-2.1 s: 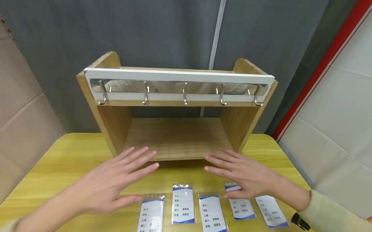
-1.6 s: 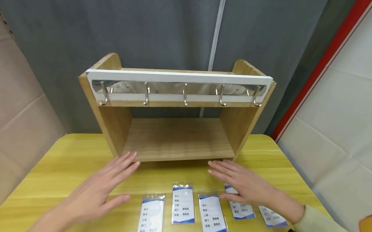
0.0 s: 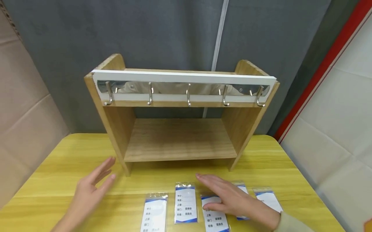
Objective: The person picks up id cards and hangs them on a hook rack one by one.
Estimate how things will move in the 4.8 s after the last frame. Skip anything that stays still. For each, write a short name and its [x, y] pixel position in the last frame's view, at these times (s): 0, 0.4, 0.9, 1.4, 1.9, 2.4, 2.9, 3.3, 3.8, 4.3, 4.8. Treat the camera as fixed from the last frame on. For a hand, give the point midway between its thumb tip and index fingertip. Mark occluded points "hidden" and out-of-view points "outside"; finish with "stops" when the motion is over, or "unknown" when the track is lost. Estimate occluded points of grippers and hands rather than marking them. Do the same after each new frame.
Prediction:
left hand: [111, 168] [115, 161] [119, 155] [122, 150] stops
right hand: [199, 194] [194, 196] [187, 196] [176, 194] [165, 196] [160, 197] [159, 201] stops

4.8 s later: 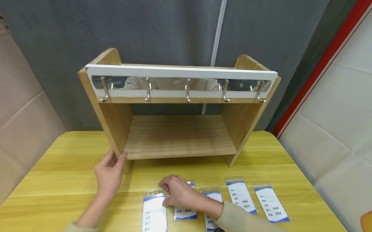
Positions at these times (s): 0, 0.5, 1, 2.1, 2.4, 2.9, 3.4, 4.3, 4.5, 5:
white and blue ID card in clear sleeve: [155, 213] [155, 213] [154, 213] [152, 211] [152, 209] [155, 206] [155, 200] [162, 172] [162, 168] [160, 155]
right hand: [160, 198] [159, 201] [159, 203] [158, 198] [159, 194] [158, 189] [159, 183] [165, 159] [165, 155] [164, 145]

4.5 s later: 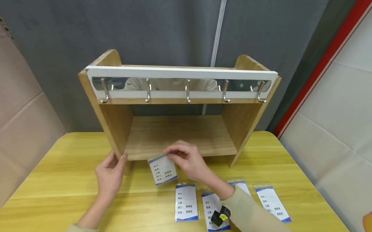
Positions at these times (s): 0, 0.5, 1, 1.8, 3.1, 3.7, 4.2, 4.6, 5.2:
white and blue ID card in clear sleeve: [163, 169] [161, 156] [158, 144] [146, 133] [115, 122] [109, 121] [104, 121] [102, 122] [103, 124]
right hand: [165, 156] [164, 146] [163, 136] [153, 124] [123, 109] [117, 108] [110, 107] [109, 105] [109, 104]

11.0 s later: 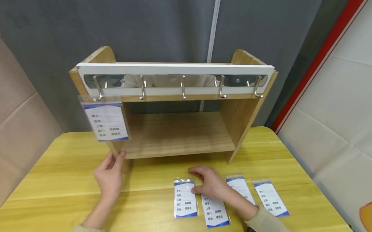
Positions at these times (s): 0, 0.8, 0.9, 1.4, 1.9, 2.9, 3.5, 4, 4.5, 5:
white and blue ID card in clear sleeve: [185, 198] [185, 198] [185, 198] [185, 198] [185, 197] [183, 195] [180, 192] [178, 182] [171, 167] [164, 151]
right hand: [190, 182] [188, 185] [188, 186] [187, 187] [187, 187] [185, 179] [183, 177] [181, 168] [176, 154] [171, 139]

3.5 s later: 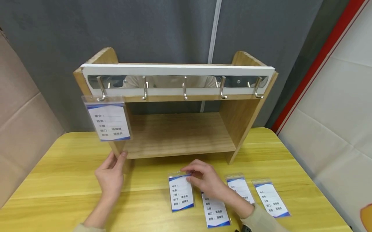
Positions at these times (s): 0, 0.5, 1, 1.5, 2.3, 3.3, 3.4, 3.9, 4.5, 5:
white and blue ID card in clear sleeve: [181, 191] [179, 182] [172, 167] [166, 151] [157, 137] [149, 122] [149, 121] [143, 121] stops
right hand: [184, 177] [182, 168] [177, 154] [172, 139] [165, 125] [158, 113] [158, 112] [151, 108] [152, 102] [151, 101]

